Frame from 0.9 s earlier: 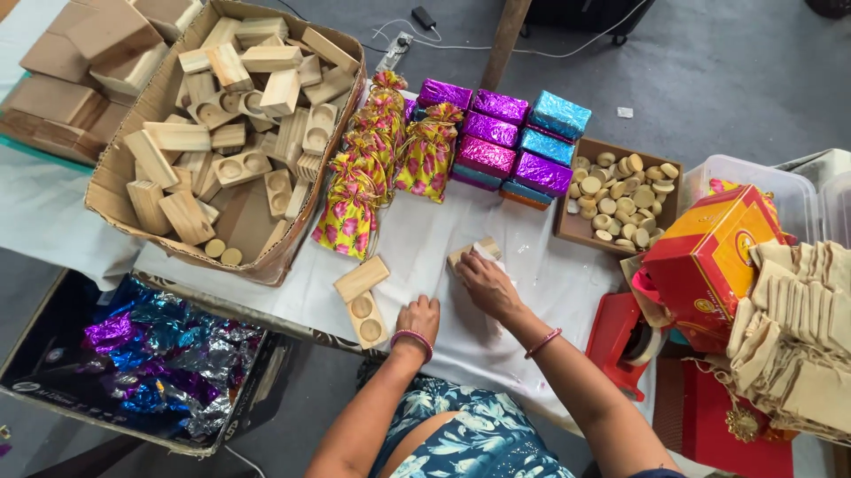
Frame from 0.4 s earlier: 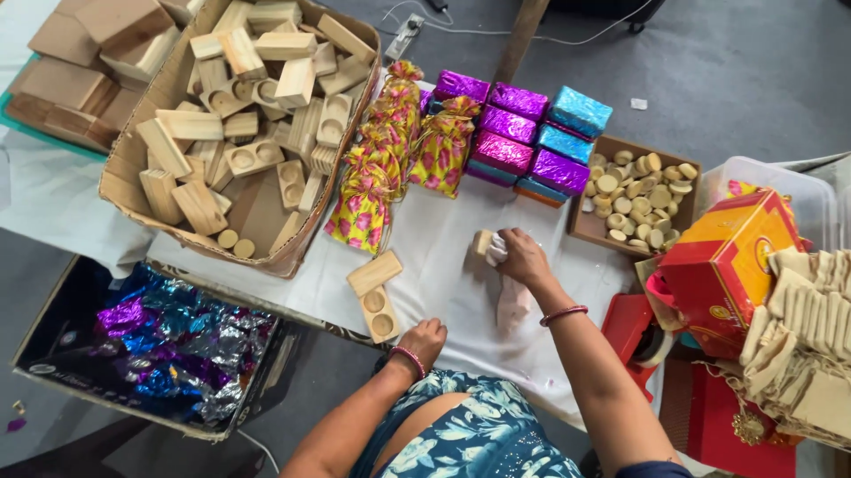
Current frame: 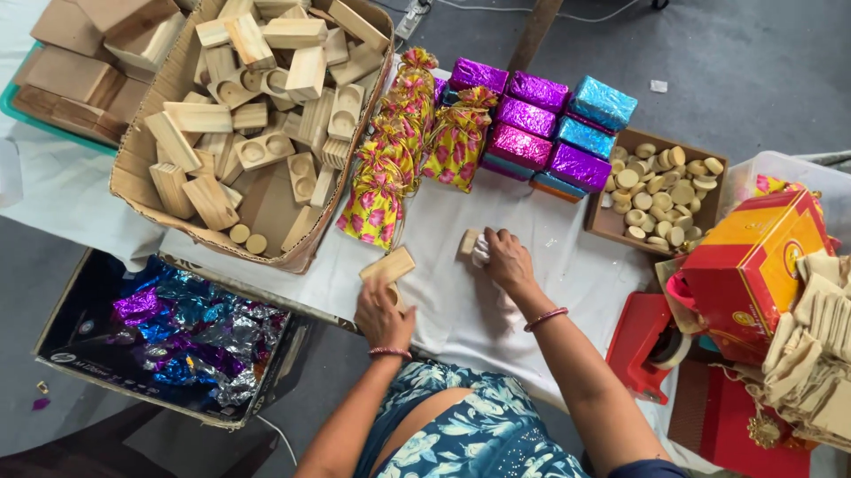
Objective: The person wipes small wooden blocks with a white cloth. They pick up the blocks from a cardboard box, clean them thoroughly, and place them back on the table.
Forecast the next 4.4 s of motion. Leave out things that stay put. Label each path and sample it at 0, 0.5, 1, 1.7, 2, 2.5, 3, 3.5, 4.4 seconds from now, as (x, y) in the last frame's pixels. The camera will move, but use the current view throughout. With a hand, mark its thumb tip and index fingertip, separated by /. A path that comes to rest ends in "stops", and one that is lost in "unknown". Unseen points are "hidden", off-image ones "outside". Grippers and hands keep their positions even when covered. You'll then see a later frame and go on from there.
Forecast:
white cloth: (495, 279) (519, 276) (525, 276) (509, 245) (504, 259) (514, 249) (520, 250) (544, 238) (497, 305)
thick plain wooden block: (472, 244) (499, 234) (492, 253) (485, 245) (501, 245) (486, 243) (506, 239) (510, 246) (518, 252)
wooden block with two round holes: (394, 297) (461, 332) (450, 329) stops
flat wooden lid block: (388, 266) (488, 342) stops
left hand: (419, 307)/(389, 278) (446, 328)/(483, 305) (476, 278)/(481, 232) (483, 261)/(482, 222) (476, 258)/(480, 214) (481, 263)/(480, 217) (503, 253)/(497, 245) (505, 265)/(494, 240) (510, 272)/(500, 243)
right hand: (483, 263)/(486, 231) (507, 256)/(518, 221) (515, 243)/(538, 222) (489, 260)/(494, 254) (483, 260)/(481, 251) (503, 255)/(504, 242) (515, 263)/(518, 249) (534, 251)/(537, 237) (516, 274)/(507, 272)

